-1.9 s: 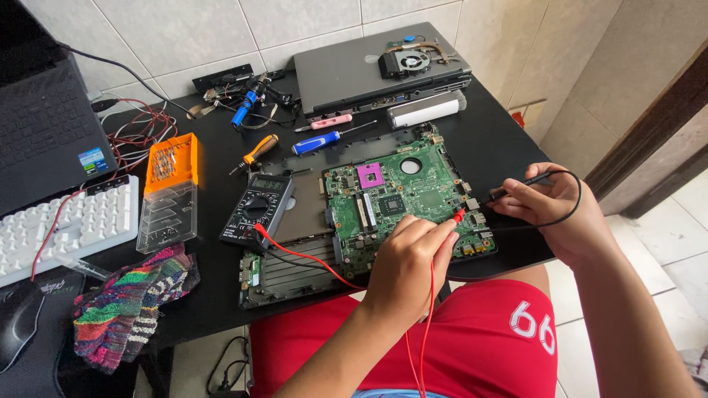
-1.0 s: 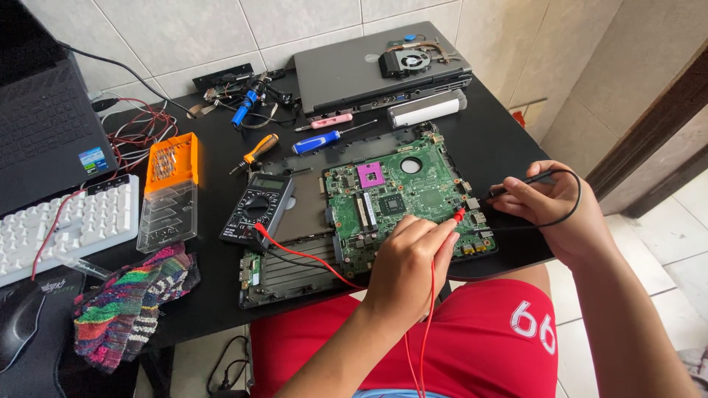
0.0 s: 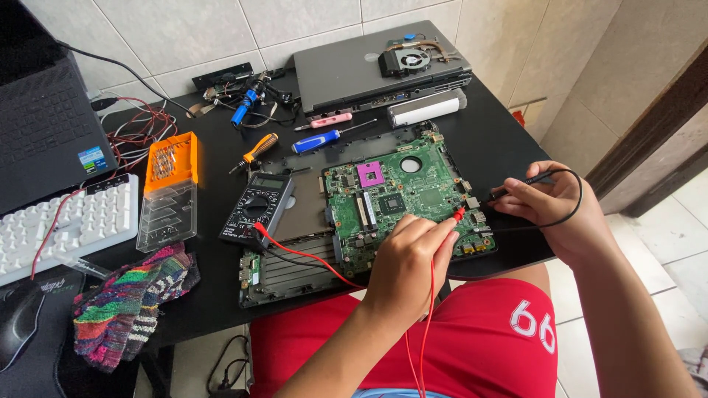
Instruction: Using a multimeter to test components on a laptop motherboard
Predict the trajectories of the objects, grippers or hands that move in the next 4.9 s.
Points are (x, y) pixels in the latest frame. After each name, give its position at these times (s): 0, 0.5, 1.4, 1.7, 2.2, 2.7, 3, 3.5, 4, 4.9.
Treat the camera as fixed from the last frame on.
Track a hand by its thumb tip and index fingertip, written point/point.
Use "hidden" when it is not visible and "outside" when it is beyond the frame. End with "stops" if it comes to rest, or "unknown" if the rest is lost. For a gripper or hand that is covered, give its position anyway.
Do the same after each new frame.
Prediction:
red multimeter probe: (456, 217) (455, 215) (444, 194) (449, 194) stops
black multimeter probe: (513, 187) (515, 185) (509, 174) (507, 173) (506, 174) (506, 175) stops
left hand: (453, 235)/(456, 219) (452, 229)/(452, 216) (440, 204)/(443, 191) (446, 206)/(447, 194) (448, 207)/(449, 197) (449, 203)/(450, 201) (447, 206)/(449, 202) (449, 207)/(449, 201) (446, 208)/(449, 198) (444, 211)/(450, 200)
right hand: (511, 179)/(531, 173) (511, 180)/(533, 172) (519, 162)/(541, 162) (515, 162)/(537, 162) (513, 163)/(534, 162) (513, 163)/(535, 163) (516, 163)/(536, 163) (514, 165)/(535, 163) (517, 164)/(538, 165) (509, 168)/(536, 155)

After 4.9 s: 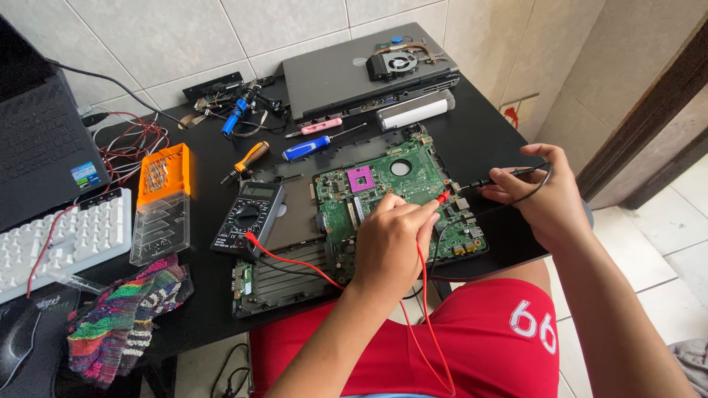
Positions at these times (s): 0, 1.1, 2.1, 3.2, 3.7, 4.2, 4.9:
red multimeter probe: (440, 199) (440, 199) (441, 199) (326, 223) (320, 255) (333, 261) (329, 264)
black multimeter probe: (496, 180) (495, 177) (495, 176) (492, 169) (420, 233) (412, 229) (403, 239)
left hand: (433, 215)/(439, 203) (432, 214)/(439, 205) (433, 214)/(438, 203) (339, 224)/(338, 212) (324, 263)/(323, 251) (337, 271)/(334, 262) (328, 276)/(326, 271)
right hand: (497, 168)/(525, 154) (500, 169)/(522, 159) (502, 169)/(519, 157) (506, 169)/(507, 169) (421, 234)/(419, 233) (413, 229)/(411, 224) (396, 242)/(394, 241)

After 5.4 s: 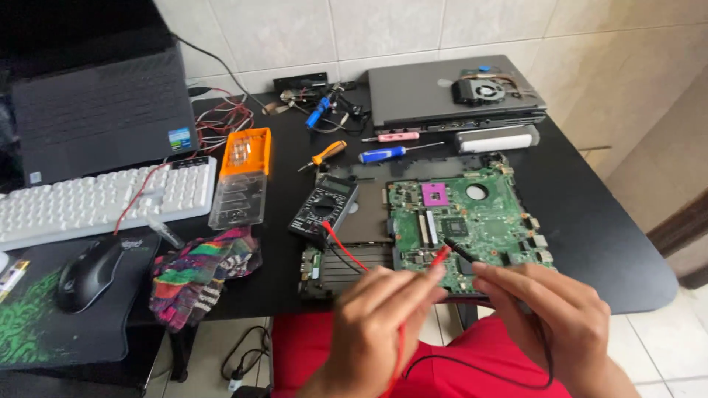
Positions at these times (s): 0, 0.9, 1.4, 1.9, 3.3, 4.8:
red multimeter probe: (436, 261) (428, 250) (445, 264) (400, 248) (390, 261) (386, 275)
black multimeter probe: (469, 258) (416, 241) (455, 258) (494, 232) (485, 234) (475, 263)
left hand: (441, 288)/(441, 266) (449, 284)/(393, 225) (462, 300)/(434, 235) (391, 260)/(402, 239) (393, 264)/(396, 254) (389, 276)/(392, 275)
right hand: (481, 286)/(474, 268) (456, 304)/(470, 220) (458, 295)/(447, 276) (524, 254)/(505, 222) (512, 239)/(497, 229) (487, 267)/(475, 267)

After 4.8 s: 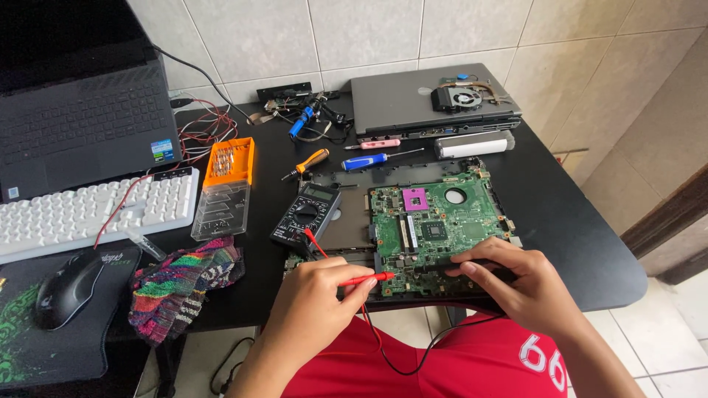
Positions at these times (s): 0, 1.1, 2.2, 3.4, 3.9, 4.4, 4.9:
red multimeter probe: (367, 279) (367, 279) (366, 279) (339, 250) (340, 241) stops
black multimeter probe: (454, 264) (452, 265) (449, 265) (457, 251) (417, 222) (409, 221) (408, 223)
left hand: (370, 280)/(373, 278) (369, 280)/(374, 278) (369, 281)/(372, 277) (338, 252)/(341, 247) (341, 244)/(345, 240) stops
right hand: (465, 268)/(454, 267) (465, 267)/(452, 262) (465, 266)/(451, 262) (479, 255)/(464, 248) (432, 228)/(422, 221) (426, 223)/(416, 216) (424, 227)/(415, 218)

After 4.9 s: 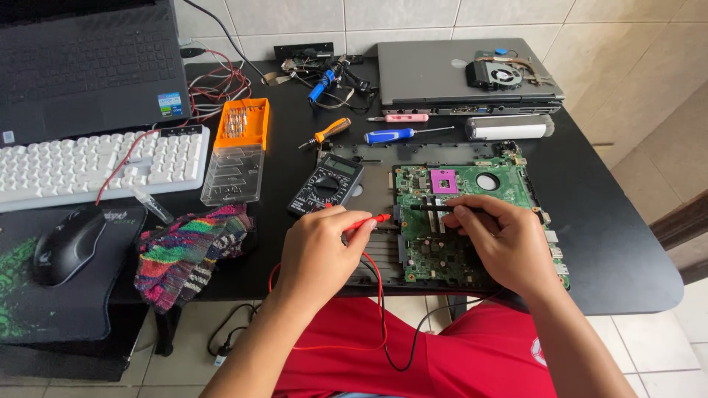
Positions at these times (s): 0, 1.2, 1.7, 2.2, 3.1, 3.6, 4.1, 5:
red multimeter probe: (368, 221) (369, 219) (365, 219) (377, 223) (380, 217) (382, 214) (390, 212) (406, 190)
left hand: (369, 223)/(373, 217) (369, 221)/(374, 217) (365, 222)/(368, 219) (376, 226)/(380, 223) (395, 236)/(396, 241) (381, 219)/(382, 218) (386, 216)/(388, 223) (408, 186)/(404, 178)

